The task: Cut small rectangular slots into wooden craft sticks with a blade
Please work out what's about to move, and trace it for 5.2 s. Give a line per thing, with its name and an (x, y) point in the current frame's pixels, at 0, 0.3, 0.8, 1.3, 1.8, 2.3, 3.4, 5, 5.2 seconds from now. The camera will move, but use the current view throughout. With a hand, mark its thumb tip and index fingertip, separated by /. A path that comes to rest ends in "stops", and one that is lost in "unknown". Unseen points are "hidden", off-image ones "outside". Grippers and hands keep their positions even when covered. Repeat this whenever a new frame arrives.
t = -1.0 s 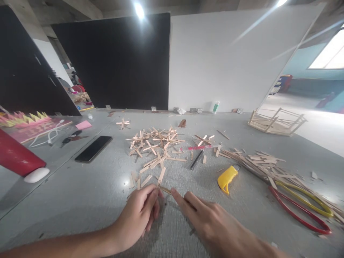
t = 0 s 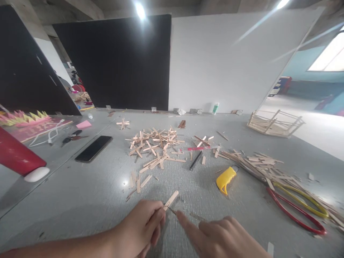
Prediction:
wooden craft stick with a slot: (170, 201) (168, 200) (168, 199) (168, 200) (167, 199) (163, 190) (161, 185) stops
slim yellow craft knife: (175, 213) (176, 213) (183, 211) (173, 213) (171, 207) (171, 207) (181, 200) (180, 211) (177, 207)
left hand: (172, 212)/(166, 232) (172, 210)/(165, 230) (172, 211)/(164, 229) (171, 208)/(163, 231) (171, 210)/(164, 229) (166, 203)/(164, 225) (167, 201)/(166, 212) (163, 201)/(164, 202) (165, 202)/(166, 207)
right hand: (201, 239)/(182, 217) (202, 232)/(178, 212) (198, 217)/(180, 216) (200, 242)/(178, 218) (192, 215)/(188, 232) (188, 223)/(174, 208) (198, 215)/(185, 198) (194, 224)/(182, 206) (195, 223)/(183, 204)

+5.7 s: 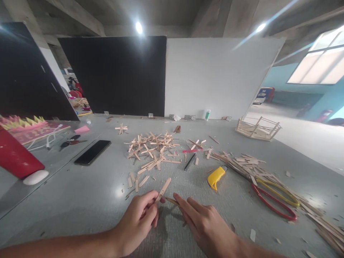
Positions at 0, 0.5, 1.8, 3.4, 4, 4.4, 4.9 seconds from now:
right hand: (189, 214)/(178, 199) (188, 213)/(178, 199) (193, 219)/(176, 201) (191, 218)/(175, 206) (191, 220)/(175, 205) (192, 221)/(177, 207) (189, 225)/(178, 207)

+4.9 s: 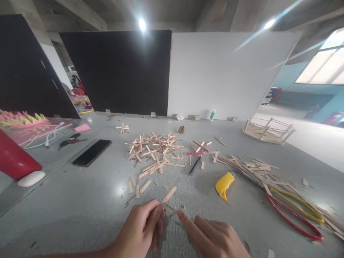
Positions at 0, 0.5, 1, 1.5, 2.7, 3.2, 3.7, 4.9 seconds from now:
wooden craft stick with a slot: (168, 196) (167, 196) (162, 195) (163, 194) (160, 199) (163, 196) (158, 197) (160, 193)
slim yellow craft knife: (175, 211) (174, 212) (167, 205) (168, 205) hidden (167, 206) hidden (162, 201)
left hand: (168, 208)/(165, 230) (169, 207)/(164, 231) (165, 202)/(161, 226) (166, 202)/(161, 227) (166, 206)/(160, 226) (168, 203)/(160, 226) (165, 203)/(159, 224) (164, 202)/(159, 225)
right hand: (197, 240)/(183, 217) (198, 238)/(182, 220) (190, 228)/(177, 218) (194, 229)/(174, 213) (185, 203)/(178, 211) (192, 235)/(174, 218) (173, 195)/(175, 203) (182, 227)/(169, 218)

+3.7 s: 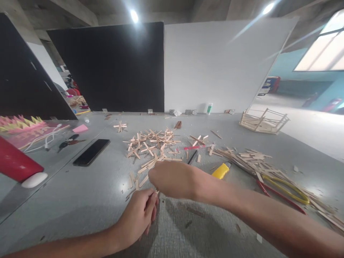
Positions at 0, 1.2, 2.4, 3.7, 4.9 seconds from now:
wooden craft stick with a slot: (157, 191) (159, 187) (159, 184) (170, 201) (178, 228)
slim yellow craft knife: hidden (160, 194) (166, 198) (172, 199) (172, 199)
left hand: (163, 196)/(158, 215) (163, 195)/(158, 216) (163, 197)/(165, 209) (167, 209)/(159, 232) (178, 234)/outside
right hand: (170, 188)/(172, 195) (180, 217)/(168, 209) (189, 222)/(171, 203) (191, 208)/(183, 190) (181, 205)/(177, 232)

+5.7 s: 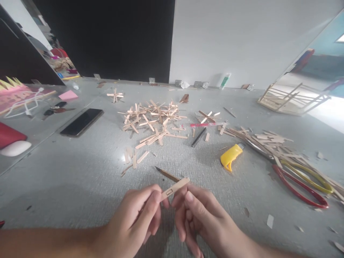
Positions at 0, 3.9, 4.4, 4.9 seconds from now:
wooden craft stick with a slot: (172, 190) (160, 179) (160, 179) (168, 183)
slim yellow craft knife: (174, 178) hidden hidden (179, 192)
left hand: (163, 192)/(167, 219) (163, 191)/(153, 227) (162, 190)/(149, 226) (165, 189)/(177, 202)

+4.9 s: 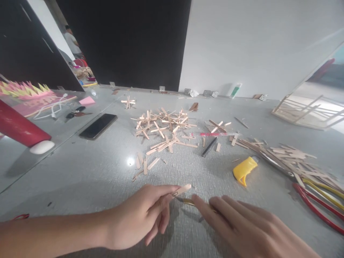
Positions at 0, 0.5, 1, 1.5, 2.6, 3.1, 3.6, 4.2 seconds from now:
wooden craft stick with a slot: (178, 191) (176, 195) (175, 195) (177, 195) (174, 193) (172, 187) (178, 185) (175, 183)
slim yellow craft knife: (191, 203) (186, 202) (181, 205) hidden (183, 196) (183, 198) (184, 200) (185, 189)
left hand: (176, 198)/(188, 213) (174, 200)/(188, 195) (181, 198)/(188, 206) (177, 195)/(171, 218) (174, 195)/(171, 217) (175, 190)/(166, 214) (173, 191)/(170, 215) (176, 193)/(172, 212)
right hand: (225, 234)/(199, 205) (215, 215)/(193, 198) (215, 230)/(192, 202) (214, 215)/(192, 199) (210, 206)/(191, 191) unknown

